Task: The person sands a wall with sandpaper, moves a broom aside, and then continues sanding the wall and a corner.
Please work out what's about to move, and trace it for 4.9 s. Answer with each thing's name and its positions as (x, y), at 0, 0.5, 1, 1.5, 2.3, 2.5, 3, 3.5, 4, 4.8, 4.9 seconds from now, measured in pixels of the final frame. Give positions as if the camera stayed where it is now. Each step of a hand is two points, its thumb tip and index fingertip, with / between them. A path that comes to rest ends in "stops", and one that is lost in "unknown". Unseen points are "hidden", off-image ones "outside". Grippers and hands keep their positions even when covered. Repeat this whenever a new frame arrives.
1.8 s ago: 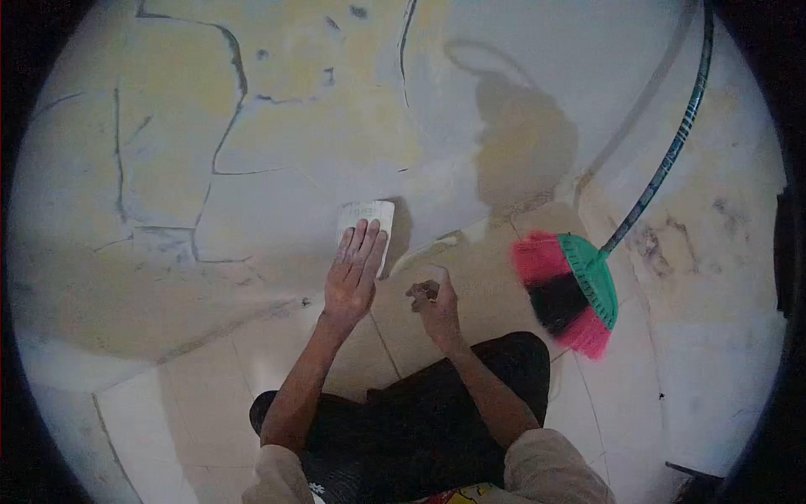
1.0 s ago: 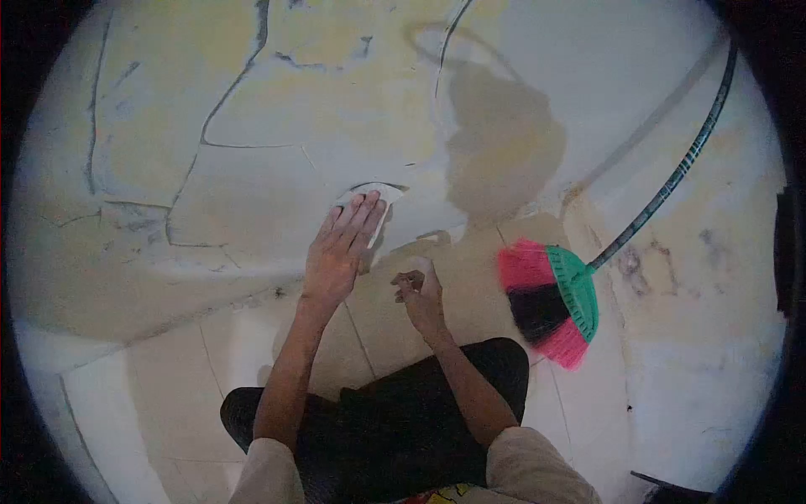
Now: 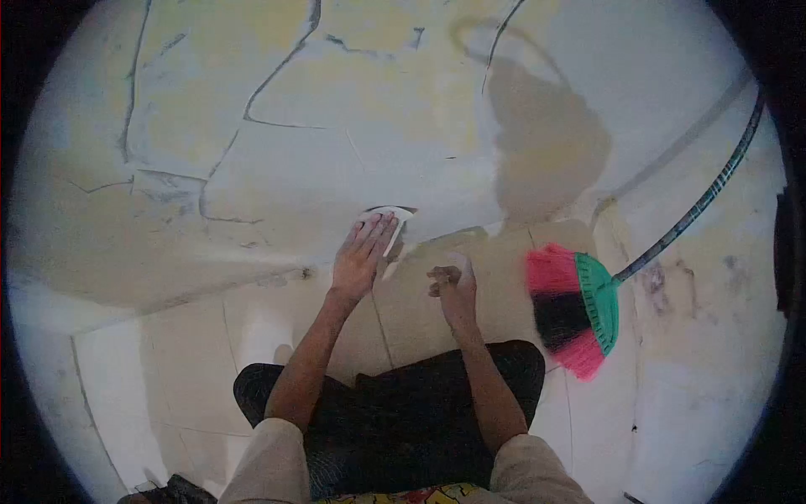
folded sandpaper sheet: (388, 227) (392, 223) (396, 221) (400, 220) (413, 217) (416, 217) (420, 221) (404, 227) (392, 225) (455, 208) (421, 220)
right hand: (436, 264)/(443, 254) (435, 265)/(441, 255) (433, 265)/(443, 253) (430, 265)/(441, 252) (437, 264)/(448, 251) (433, 265)/(444, 252) (437, 261)/(447, 249) (438, 263)/(448, 249) (437, 263)/(449, 248) (451, 263)/(462, 249) (455, 263)/(466, 250)

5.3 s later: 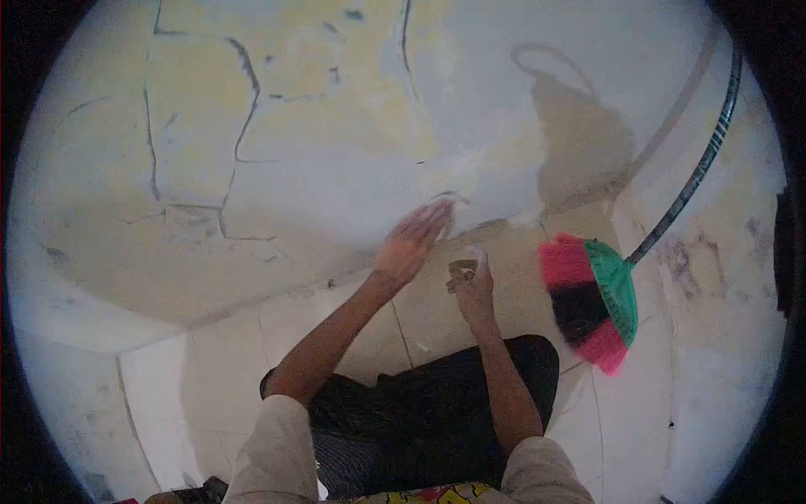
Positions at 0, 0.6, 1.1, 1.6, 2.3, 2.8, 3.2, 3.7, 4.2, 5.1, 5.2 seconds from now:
folded sandpaper sheet: (441, 212) (457, 209) (410, 303) (453, 210) (445, 215) (439, 216) (502, 329) (500, 332) (504, 327) (484, 192) (508, 183)
left hand: (425, 240)/(445, 209) (443, 242)/(458, 208) (397, 279)/(398, 274) (383, 275)/(385, 268) (397, 283)/(397, 276) (409, 289)/(410, 279) (426, 300)/(429, 292) (410, 326)/(415, 318) (418, 328)/(423, 319) (426, 302)/(432, 290) (424, 304)/(430, 290)
right hand: (452, 261)/(465, 246) (453, 260)/(464, 248) (400, 287)/(393, 284) (444, 208)/(455, 206) (431, 214)/(436, 207) (431, 220)/(436, 208) (500, 332)/(508, 319) (495, 334)/(497, 327) (500, 327)/(500, 315) (481, 185)/(489, 180) (506, 174)/(510, 171)

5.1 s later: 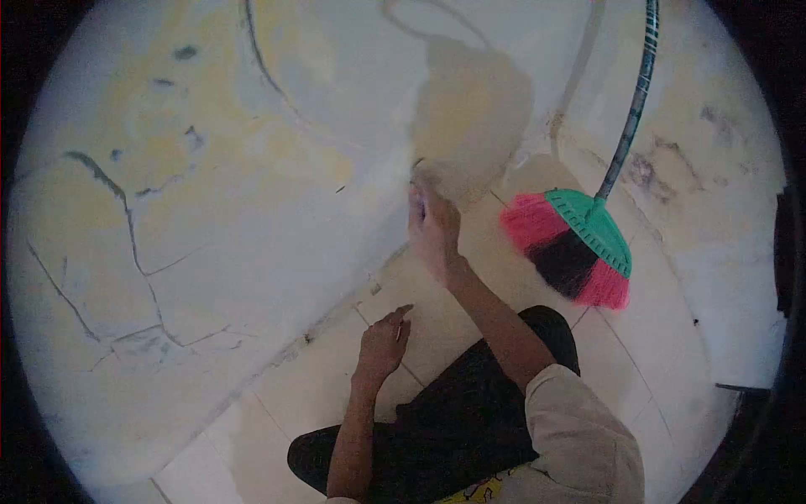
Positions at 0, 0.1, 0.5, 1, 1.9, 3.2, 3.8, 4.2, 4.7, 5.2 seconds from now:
folded sandpaper sheet: (419, 189) (442, 169) (418, 184) (438, 178) (420, 192) (422, 193) (423, 186) (444, 181) (419, 183) (398, 203)
right hand: (413, 183)/(420, 173) (436, 161)/(438, 156) (413, 180)/(422, 178) (432, 164)/(427, 163) (410, 178)/(412, 186) (419, 166)/(418, 182) (427, 157)/(421, 171) (435, 162)/(424, 176) (407, 174)/(409, 171) (386, 207)/(385, 196)

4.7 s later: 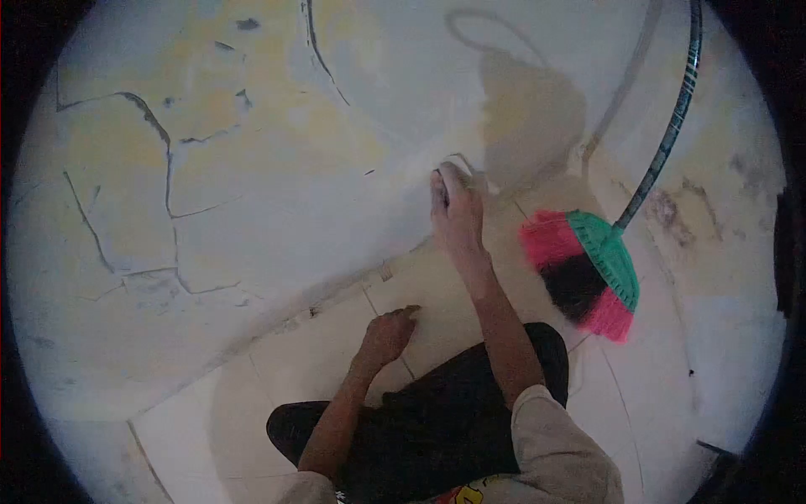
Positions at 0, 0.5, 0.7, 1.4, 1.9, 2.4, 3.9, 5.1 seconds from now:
folded sandpaper sheet: (448, 180) (425, 196) (416, 202) (397, 219) (385, 227) (452, 187) (580, 481) hidden
left hand: (411, 317)/(414, 302) (408, 321)/(411, 304) (409, 319)/(410, 302) (406, 315)/(409, 300) (405, 316)/(408, 301) (409, 316)/(411, 305) (698, 376)/(696, 356) (655, 399)/(661, 392)
right hand: (438, 170)/(441, 168) (413, 198)/(414, 187) (402, 210)/(402, 195) (389, 214)/(394, 209) (377, 236)/(387, 227) (451, 166)/(448, 163) (579, 481)/(581, 472) unknown

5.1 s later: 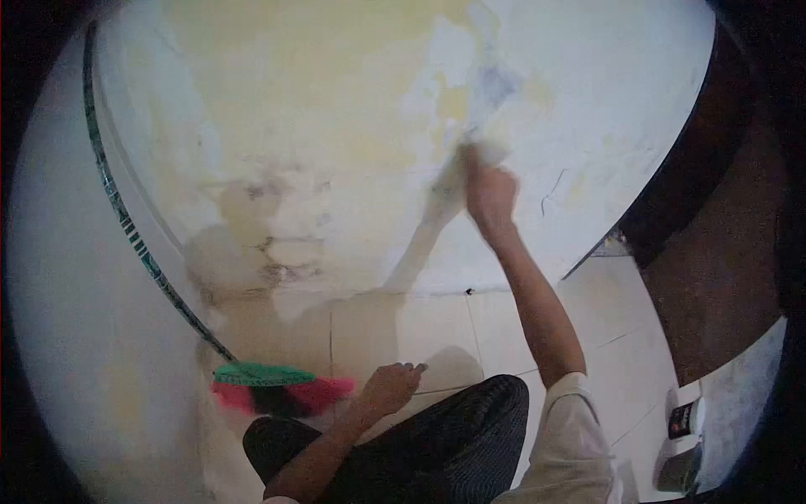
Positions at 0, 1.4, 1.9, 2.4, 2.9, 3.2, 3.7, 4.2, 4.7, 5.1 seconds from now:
folded sandpaper sheet: (471, 156) (458, 172) (485, 157) (487, 158) (477, 172) (460, 308) (446, 337) stops
green broom with pink and black bristles: (242, 368) (242, 368) (242, 368) (242, 368) (242, 368) (242, 368) (236, 377) (194, 406) stops
left hand: (417, 378)/(421, 365) (417, 387)/(422, 374) (417, 389)/(423, 375) (415, 387)/(422, 373) (411, 377)/(415, 361) (179, 299)/(134, 303) (191, 307)/(199, 326) (130, 359)/(149, 380) (138, 355)/(136, 364) (156, 378)/(133, 387)
right hand: (468, 164)/(471, 150) (460, 171)/(462, 159) (478, 152)/(477, 150) (478, 149)/(476, 144) (471, 163)/(470, 168) (464, 290)/(459, 300) (451, 318)/(445, 331) stops

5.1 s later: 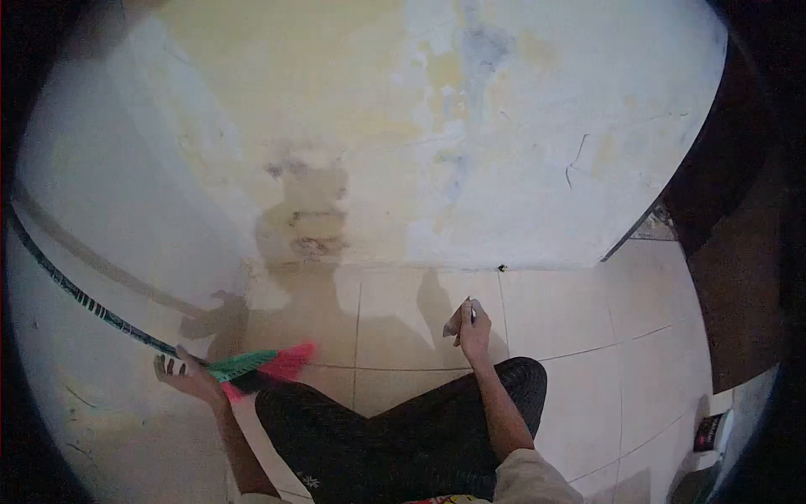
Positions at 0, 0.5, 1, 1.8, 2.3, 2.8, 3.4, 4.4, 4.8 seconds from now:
folded sandpaper sheet: (460, 318) (517, 241) (470, 218) (456, 227) (472, 226) (450, 227) (482, 224) (443, 230) (487, 224)
left hand: (178, 344)/(158, 352) (379, 291)/(380, 284) (424, 355)/(427, 345) (418, 351)/(422, 339) (415, 352)/(418, 338) stops
right hand: (466, 299)/(462, 310) (526, 226)/(517, 235) (465, 219)/(468, 215) (451, 224)/(454, 219) (477, 212)/(479, 212) (449, 220)/(454, 218) (477, 213)/(478, 217) (438, 228)/(441, 225) (491, 210)/(492, 208)

